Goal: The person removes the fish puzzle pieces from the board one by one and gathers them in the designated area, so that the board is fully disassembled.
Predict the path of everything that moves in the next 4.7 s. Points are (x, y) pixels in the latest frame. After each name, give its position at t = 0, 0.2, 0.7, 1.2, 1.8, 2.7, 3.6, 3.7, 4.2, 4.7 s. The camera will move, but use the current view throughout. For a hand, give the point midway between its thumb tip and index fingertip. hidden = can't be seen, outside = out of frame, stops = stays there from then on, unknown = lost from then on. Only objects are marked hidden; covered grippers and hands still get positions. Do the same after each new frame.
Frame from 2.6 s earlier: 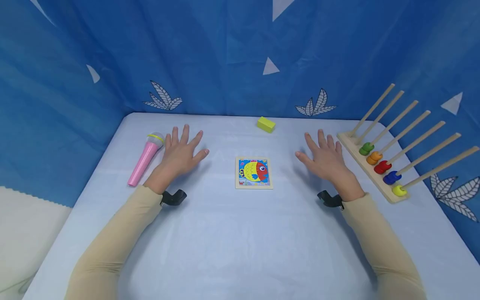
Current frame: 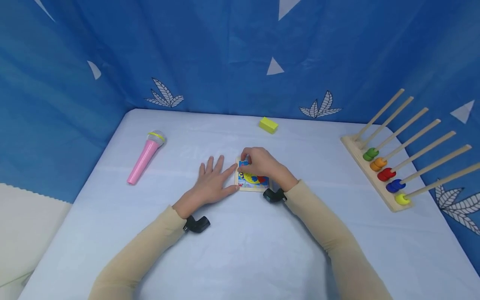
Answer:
blue corner puzzle piece: (245, 164) (243, 165) (245, 165) (245, 165) (246, 164) (246, 163) (281, 160) stops
right hand: (239, 166) (241, 167) (242, 167) (242, 166) (240, 165) (242, 164) (280, 158) stops

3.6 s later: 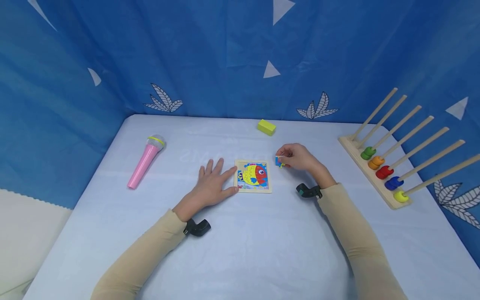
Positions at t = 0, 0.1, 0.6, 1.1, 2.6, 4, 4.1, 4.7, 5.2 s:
right hand: (278, 159) (277, 159) (277, 160) (277, 159) (249, 158) (249, 169) stops

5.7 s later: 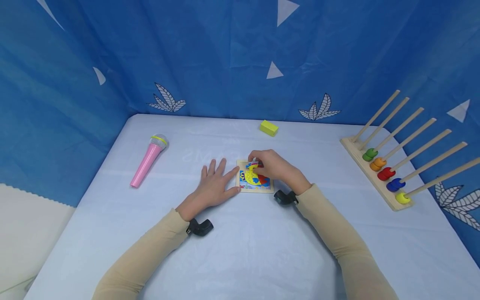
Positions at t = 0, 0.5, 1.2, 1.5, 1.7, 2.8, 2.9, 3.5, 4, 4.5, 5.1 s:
blue and yellow puzzle piece: (253, 165) (253, 165) (269, 157) (286, 158) (291, 159) (291, 163) stops
right hand: (249, 168) (249, 166) (269, 155) (288, 154) (293, 155) (294, 160) stops

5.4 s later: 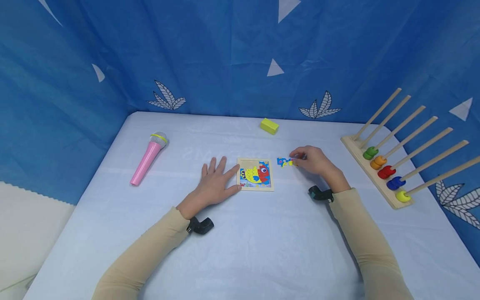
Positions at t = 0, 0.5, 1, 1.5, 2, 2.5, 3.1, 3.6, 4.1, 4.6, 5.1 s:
right hand: (293, 159) (293, 160) (293, 159) (293, 156) (270, 153) (261, 161) (261, 167) stops

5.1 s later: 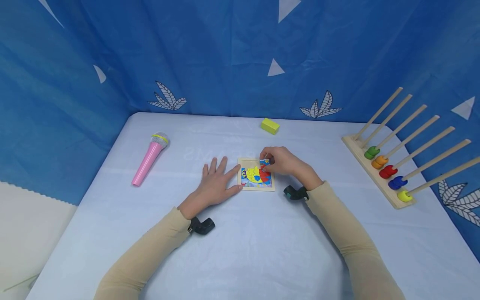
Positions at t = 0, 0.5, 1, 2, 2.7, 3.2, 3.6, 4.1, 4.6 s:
blue and red puzzle piece: (264, 163) (264, 164) (263, 163) (290, 157) (305, 161) stops
right hand: (262, 166) (261, 166) (260, 166) (288, 156) (306, 159) stops

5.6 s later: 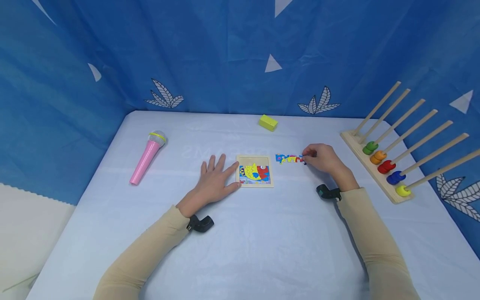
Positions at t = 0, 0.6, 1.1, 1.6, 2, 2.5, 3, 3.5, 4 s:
right hand: (304, 157) (305, 157) (306, 154) (294, 149) (254, 157) (241, 163) (241, 169) stops

